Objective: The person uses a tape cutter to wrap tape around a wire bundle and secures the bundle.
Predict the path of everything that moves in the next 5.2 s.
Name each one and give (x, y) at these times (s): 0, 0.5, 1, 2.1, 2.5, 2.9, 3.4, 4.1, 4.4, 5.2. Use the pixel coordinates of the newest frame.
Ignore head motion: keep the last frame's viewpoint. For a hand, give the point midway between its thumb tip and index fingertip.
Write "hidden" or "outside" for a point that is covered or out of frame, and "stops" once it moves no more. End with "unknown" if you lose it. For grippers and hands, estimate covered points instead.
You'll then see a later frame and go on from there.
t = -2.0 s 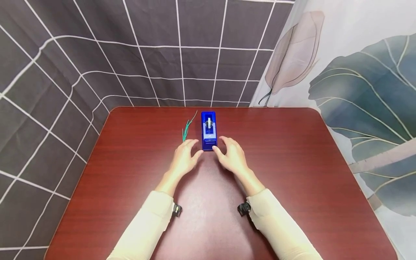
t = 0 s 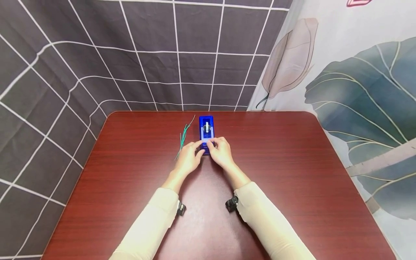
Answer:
clear tape strip: hidden (207, 137) (207, 137) (207, 138) (207, 139) (208, 140) (207, 141) (207, 143) stops
right hand: (211, 142) (211, 141) (210, 141) (210, 143) (211, 144) (210, 146) (209, 150) (209, 153) (210, 155) (209, 158)

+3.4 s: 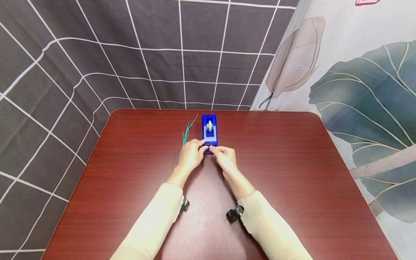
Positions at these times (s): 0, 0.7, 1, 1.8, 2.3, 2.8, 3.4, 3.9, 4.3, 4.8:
clear tape strip: (210, 140) (210, 142) (210, 143) (210, 145) (211, 146) (211, 147) (211, 149) stops
right hand: (212, 149) (212, 152) (212, 154) (212, 157) (212, 159) (213, 160) (212, 163) (213, 166) (213, 167) (213, 169)

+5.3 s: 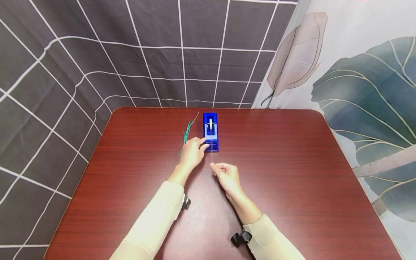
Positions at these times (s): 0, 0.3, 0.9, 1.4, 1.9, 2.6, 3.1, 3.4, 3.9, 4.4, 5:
left hand: (210, 141) (210, 141) (209, 141) (209, 141) (210, 141) (197, 140) (188, 142) (188, 146) (185, 151) (184, 151) (181, 148)

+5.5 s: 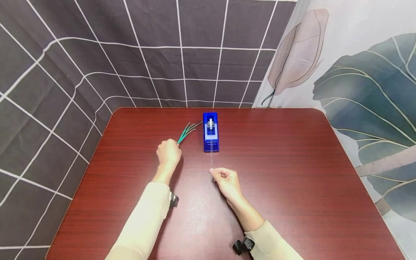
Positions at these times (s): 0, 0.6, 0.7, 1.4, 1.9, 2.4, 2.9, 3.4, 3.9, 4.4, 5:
green wire bundle: (181, 138) (176, 135) (175, 136) (169, 140) (165, 141) (163, 144) (161, 146) (160, 148) (166, 153) (173, 156) (182, 158)
left hand: (179, 147) (173, 143) (171, 143) (164, 147) (158, 148) (156, 150) (151, 152) (149, 153) (157, 157) (164, 160) (174, 162)

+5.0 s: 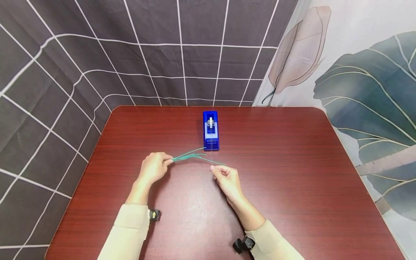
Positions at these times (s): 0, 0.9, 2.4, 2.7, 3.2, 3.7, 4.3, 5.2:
green wire bundle: (182, 157) (195, 160) (213, 163) stops
left hand: (174, 161) (189, 163) (205, 163) stops
right hand: (214, 170) (213, 169) (209, 170) (208, 170) (209, 171) (209, 170) (210, 170) (208, 177)

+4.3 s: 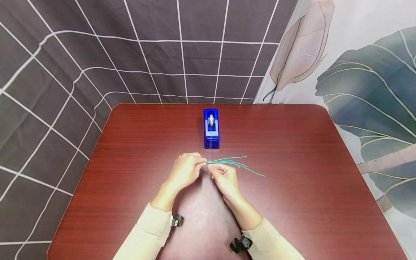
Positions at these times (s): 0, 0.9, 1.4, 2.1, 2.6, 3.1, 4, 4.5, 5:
right hand: (210, 168) (208, 175) (209, 167) (209, 167) (206, 169) (210, 156) (215, 165) stops

